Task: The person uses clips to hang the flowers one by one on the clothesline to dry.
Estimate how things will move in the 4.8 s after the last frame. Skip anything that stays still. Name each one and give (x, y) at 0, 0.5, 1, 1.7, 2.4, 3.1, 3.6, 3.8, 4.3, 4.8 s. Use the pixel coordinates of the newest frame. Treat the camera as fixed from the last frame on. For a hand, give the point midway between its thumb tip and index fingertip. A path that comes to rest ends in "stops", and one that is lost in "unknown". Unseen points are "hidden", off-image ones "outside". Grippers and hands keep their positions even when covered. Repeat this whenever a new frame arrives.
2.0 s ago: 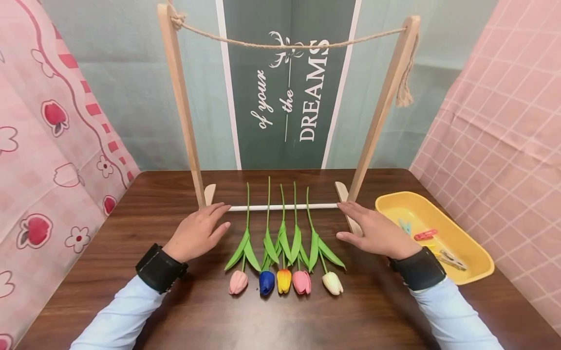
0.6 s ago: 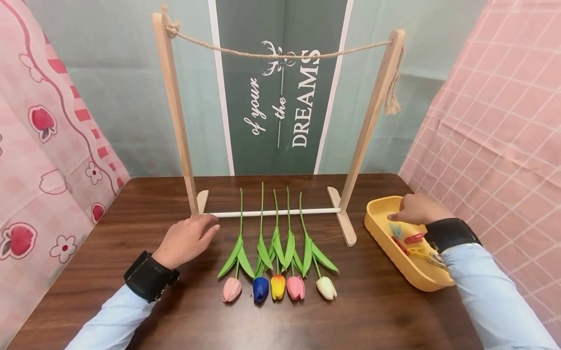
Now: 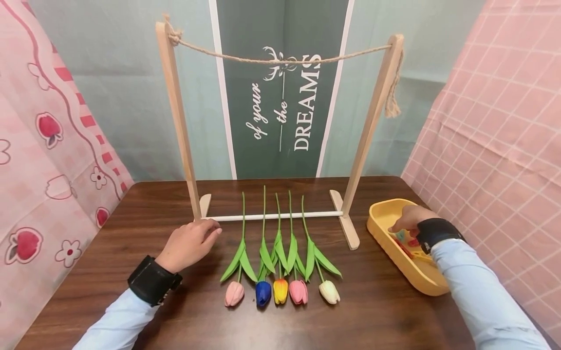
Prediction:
light blue clip: (401, 236) (400, 236) (400, 236) (402, 230) (391, 204) (353, 192) (344, 197) stops
left hand: (223, 233) (224, 234) (224, 233) (225, 235) (224, 234) (225, 234) (233, 236) (239, 237) (249, 242) (249, 246)
right hand: (405, 231) (404, 236) (405, 236) (408, 228) (400, 207) (359, 197) (347, 202) (349, 202) (346, 203) (345, 205)

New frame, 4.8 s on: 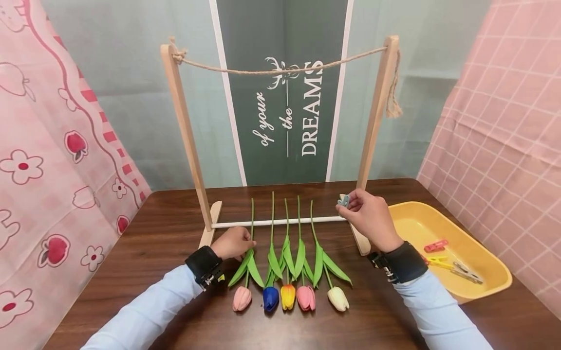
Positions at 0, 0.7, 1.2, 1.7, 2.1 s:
pale pink tulip: (251, 252) (242, 238) (239, 219) (236, 190) (234, 171)
light blue clip: (344, 201) (339, 201) (323, 177) (298, 130) (272, 91)
left hand: (256, 251) (248, 232) (245, 216) (241, 192) (239, 173)
right hand: (350, 208) (344, 206) (330, 179) (306, 130) (281, 85)

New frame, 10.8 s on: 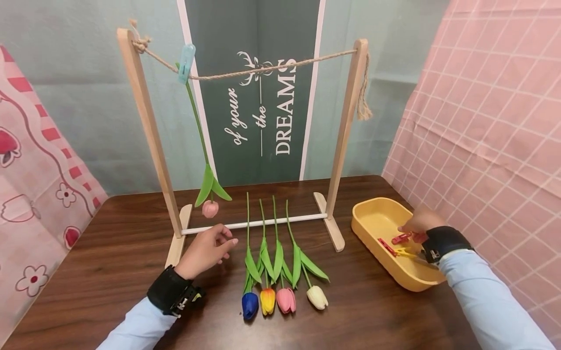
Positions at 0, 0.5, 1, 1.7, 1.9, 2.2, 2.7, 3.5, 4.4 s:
red clip: (402, 237) (401, 239) (402, 239) (399, 240) (397, 239) (390, 230) (379, 214) (347, 205) (320, 206)
left hand: (237, 243) (238, 244) (238, 245) (239, 246) (239, 246) (238, 247) (238, 247) (250, 248) (255, 252)
right hand: (413, 235) (412, 241) (404, 241) (401, 241) (399, 240) (395, 234) (383, 219) (351, 206) (324, 205)

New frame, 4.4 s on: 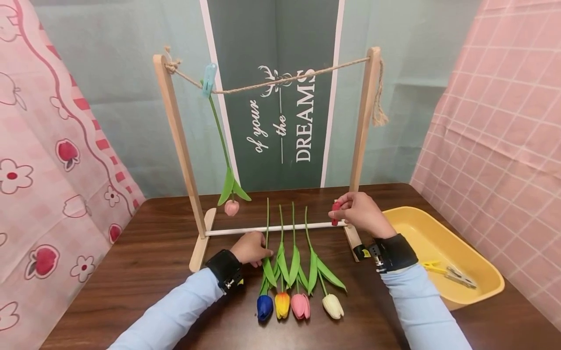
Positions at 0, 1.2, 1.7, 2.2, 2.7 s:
blue tulip: (266, 259) (261, 244) (265, 229) (260, 203) (256, 186)
red clip: (336, 213) (328, 195) (314, 166) (288, 127) (259, 86)
left hand: (272, 256) (269, 236) (273, 223) (267, 199) (265, 183)
right hand: (340, 211) (333, 194) (320, 164) (294, 122) (264, 77)

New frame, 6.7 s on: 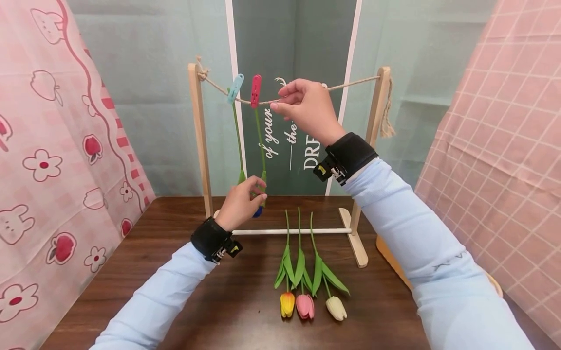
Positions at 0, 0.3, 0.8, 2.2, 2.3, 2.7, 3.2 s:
left hand: (272, 192) (273, 203) (275, 218) (276, 234) (277, 235) stops
right hand: (281, 100) (285, 117) (301, 143) (333, 190) (338, 192) (361, 199) (383, 205)

